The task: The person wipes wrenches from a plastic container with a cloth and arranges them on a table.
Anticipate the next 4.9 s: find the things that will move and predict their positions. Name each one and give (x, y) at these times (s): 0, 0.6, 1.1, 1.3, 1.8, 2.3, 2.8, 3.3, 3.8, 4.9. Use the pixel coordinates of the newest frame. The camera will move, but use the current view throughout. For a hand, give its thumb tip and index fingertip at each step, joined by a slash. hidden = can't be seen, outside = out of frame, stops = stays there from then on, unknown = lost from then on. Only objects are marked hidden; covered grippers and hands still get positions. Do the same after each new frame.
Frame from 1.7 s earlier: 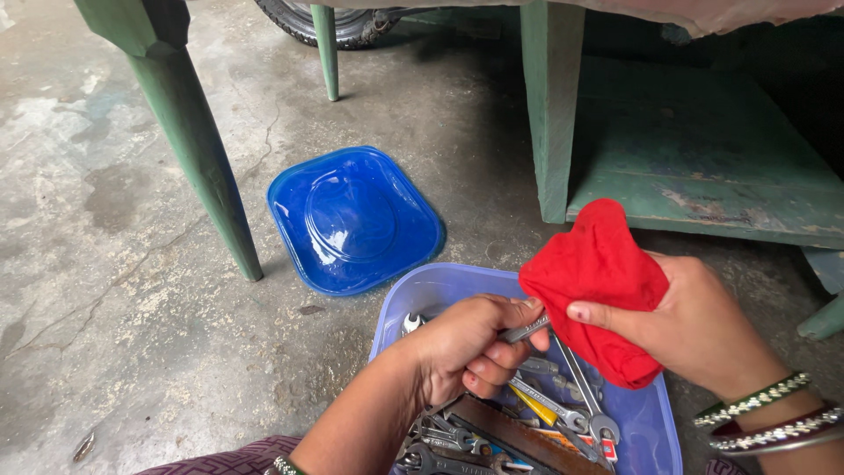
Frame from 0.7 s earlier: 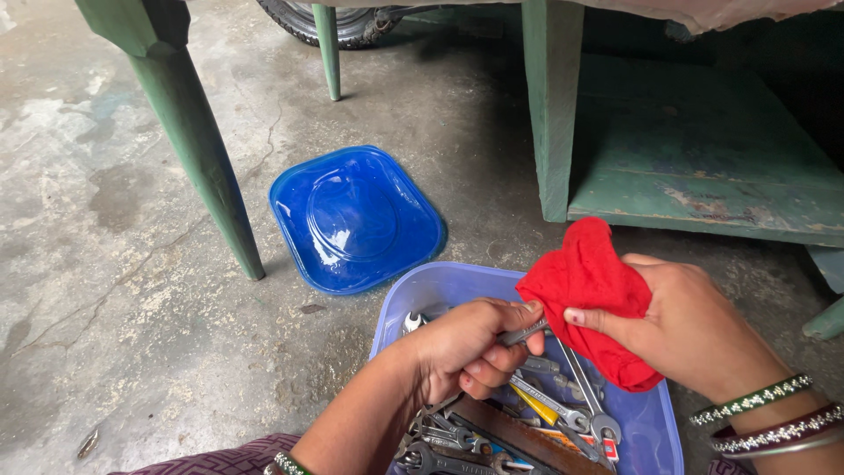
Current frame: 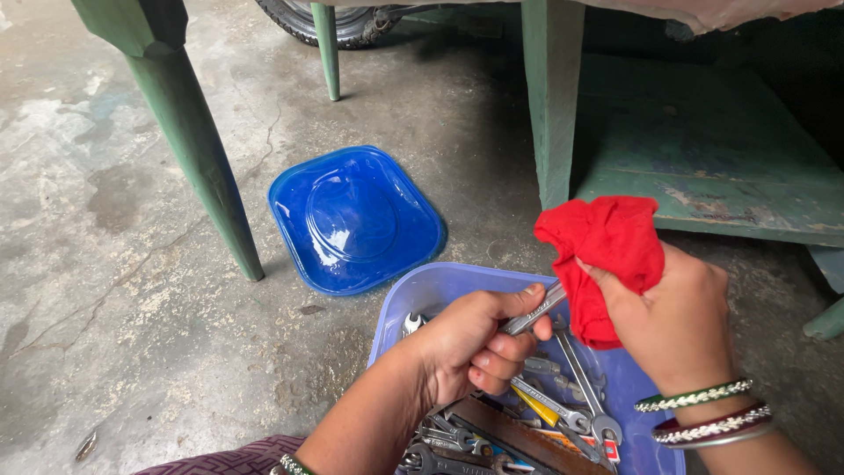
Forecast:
red cloth: (604, 251) (595, 263) (572, 261) (585, 276) (567, 279) (530, 295) (537, 290) (578, 264) (591, 255) (626, 232)
pair of silver wrenches: (535, 310) (557, 351) (529, 268) (528, 282) (525, 322) (482, 292) (488, 304) (506, 291) (507, 288) (547, 327)
left hand: (533, 290)/(539, 335) (579, 319)/(566, 367) (522, 280)/(542, 301) (530, 311)/(539, 309) (526, 264)/(529, 278) (497, 241)/(488, 257) (469, 224)/(475, 249) (456, 230)/(454, 251) (476, 252)/(467, 261) (548, 308)/(564, 330)
right hand: (587, 267)/(603, 251) (586, 274)/(601, 259) (577, 254)/(563, 224) (553, 274)/(551, 256) (550, 285)/(543, 262) (505, 324)/(489, 283) (530, 327)/(504, 275) (566, 295)/(551, 266) (574, 293)/(567, 254) (590, 267)/(604, 225)

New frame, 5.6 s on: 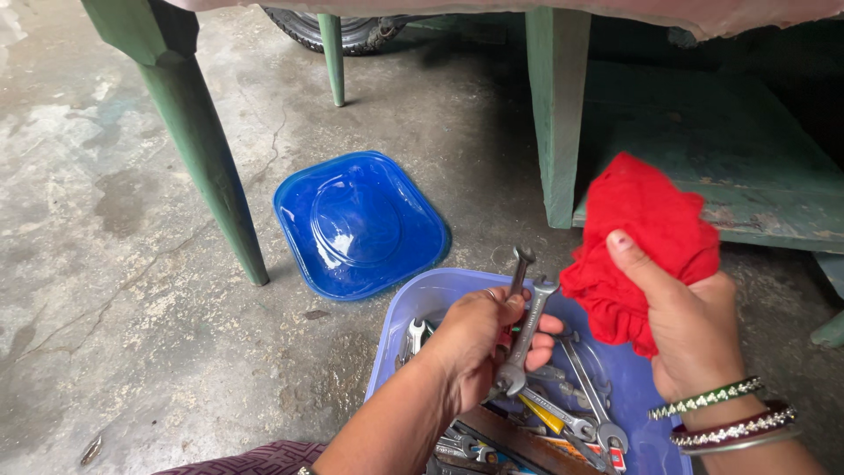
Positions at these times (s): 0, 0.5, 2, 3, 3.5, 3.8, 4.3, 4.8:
red cloth: (640, 244) (645, 256) (636, 254) (531, 266) (533, 257) (603, 270) (612, 280) (553, 276)
pair of silver wrenches: (524, 323) (496, 308) (541, 278) hidden hidden (546, 279) (556, 305) (553, 299)
left hand: (513, 294)/(532, 304) (505, 283)/(526, 300) (527, 276)/(529, 291) (478, 215)/(508, 291) (476, 213)/(502, 293) (530, 272)/(536, 304) (547, 303)/(553, 327) (524, 298)/(531, 308)
right hand: (619, 246)/(623, 223) (669, 216)/(644, 209) (663, 249)/(678, 222) (537, 329)/(530, 292) (536, 329)/(533, 284) (592, 265)/(594, 239) (595, 274)/(594, 267) (582, 293)/(584, 248)

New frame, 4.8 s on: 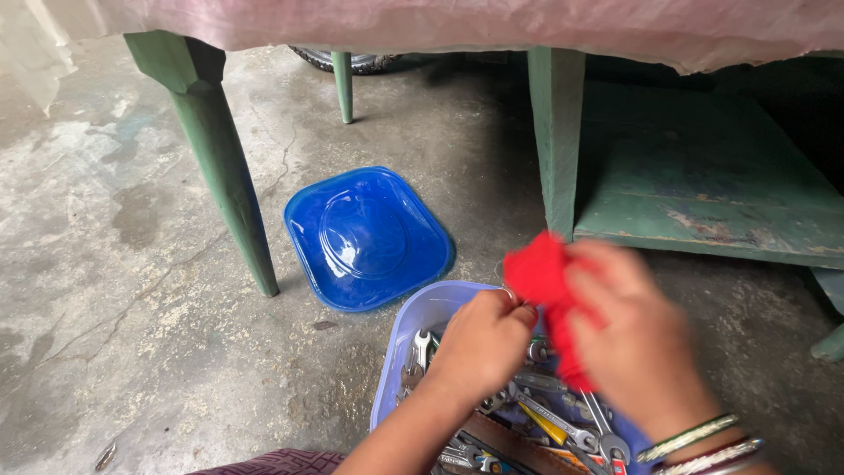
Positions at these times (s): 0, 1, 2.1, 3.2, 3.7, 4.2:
red cloth: (554, 290) (604, 306) (630, 286) (573, 281) (631, 275) (591, 289)
left hand: (527, 311)/(533, 320) (549, 315)/(530, 315) (547, 308)/(550, 324) (539, 315)/(567, 313) (565, 335)/(575, 317) (564, 316)/(586, 314)
right hand: (581, 306)/(582, 264) (600, 278)/(587, 269) (664, 253)/(661, 228) (555, 293)/(559, 256) (625, 273)/(634, 239) (580, 286)/(577, 260)

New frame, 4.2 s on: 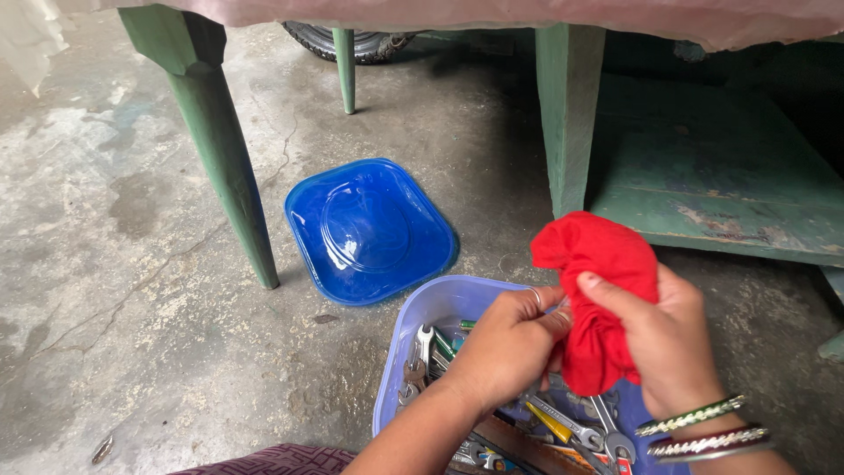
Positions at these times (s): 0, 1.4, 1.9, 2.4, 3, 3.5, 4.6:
red cloth: (599, 284) (573, 295) (576, 284) (633, 275) (562, 285) (573, 288) (554, 291)
pair of silver wrenches: (559, 310) (491, 277) (514, 288) (538, 299) (536, 298) (535, 296) hidden
left hand: (571, 310)/(593, 309) (496, 278)/(496, 261) (552, 318)/(576, 315) (541, 308)/(560, 293) (528, 291)/(541, 293) (532, 303)/(553, 301) (529, 305)/(550, 293)
right hand: (587, 280)/(585, 254) (571, 283)/(554, 268) (556, 293)/(563, 262) (647, 256)/(633, 250) (592, 296)/(584, 252) (597, 313)/(574, 277) (573, 320)/(551, 293)

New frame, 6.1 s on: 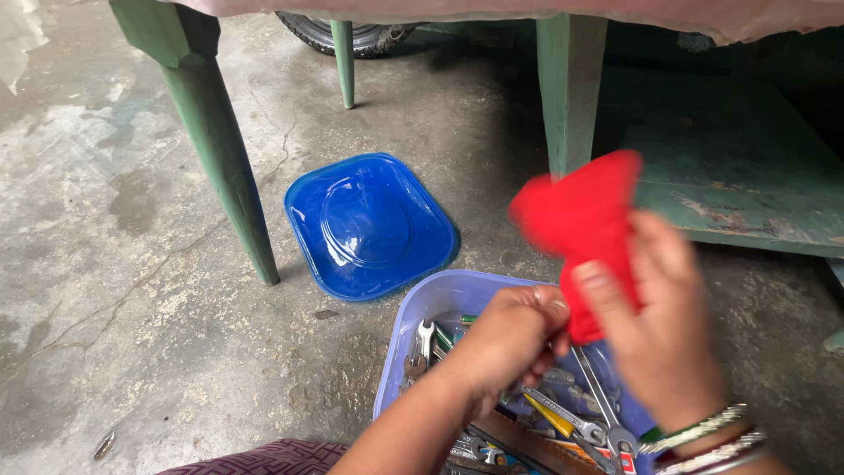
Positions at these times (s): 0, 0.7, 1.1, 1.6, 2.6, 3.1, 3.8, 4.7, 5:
red cloth: (587, 235) (639, 278) (592, 274) (611, 281) (564, 293) (549, 307) (529, 299) (544, 302) (560, 294)
pair of silver wrenches: hidden (570, 297) (555, 343) (499, 302) (505, 282) (457, 293) (489, 300) (512, 355) (520, 375)
left hand: (564, 300)/(571, 325) (564, 292)/(585, 315) (552, 333)/(578, 326) (503, 273)/(506, 266) (512, 261)/(512, 253) (432, 244)/(443, 253) (508, 274)/(532, 246) (514, 271)/(549, 307) (535, 263)/(582, 312)
right hand: (600, 260)/(615, 223) (684, 243)/(646, 234) (585, 271)/(585, 243) (651, 238)/(621, 231) (557, 283)/(545, 263) (538, 301)/(522, 294) (544, 294)/(534, 282) (536, 332)/(535, 285) (555, 306)/(568, 280)

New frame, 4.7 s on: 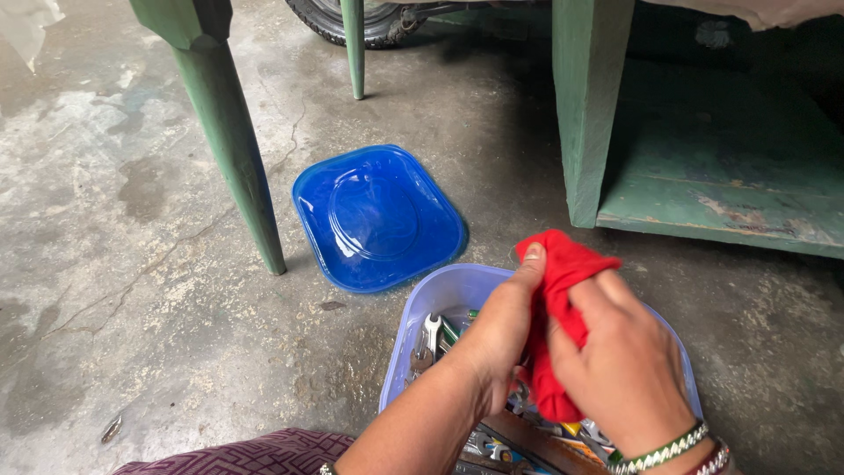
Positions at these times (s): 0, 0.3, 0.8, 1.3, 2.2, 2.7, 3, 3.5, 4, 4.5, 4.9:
red cloth: (559, 297) (576, 289) (578, 290) (598, 306) (644, 288) (613, 274) (561, 287) (554, 287) (602, 288) (585, 288) (551, 299)
pair of silver wrenches: (524, 350) (532, 371) (532, 365) (547, 343) (578, 298) (526, 277) (522, 296) (520, 302) (548, 312) (544, 283) (541, 257)
left hand: (528, 265)/(562, 302) (550, 257)/(597, 308) (549, 254)/(584, 297) (577, 263)/(582, 340) (583, 286)/(587, 309) (522, 259)/(535, 274) (497, 218)/(543, 279) (490, 207)/(545, 280) (560, 282)/(574, 307) (541, 284)/(560, 297) (517, 240)/(528, 289)
right hand: (550, 328)/(551, 280) (570, 301)/(584, 275) (570, 301)/(577, 266) (588, 292)/(577, 274) (646, 252)/(637, 233) (641, 248)/(651, 219) (574, 319)/(558, 277) (566, 319)/(554, 270) (608, 306)/(601, 267) (578, 315)/(579, 274) (540, 343)/(544, 299)

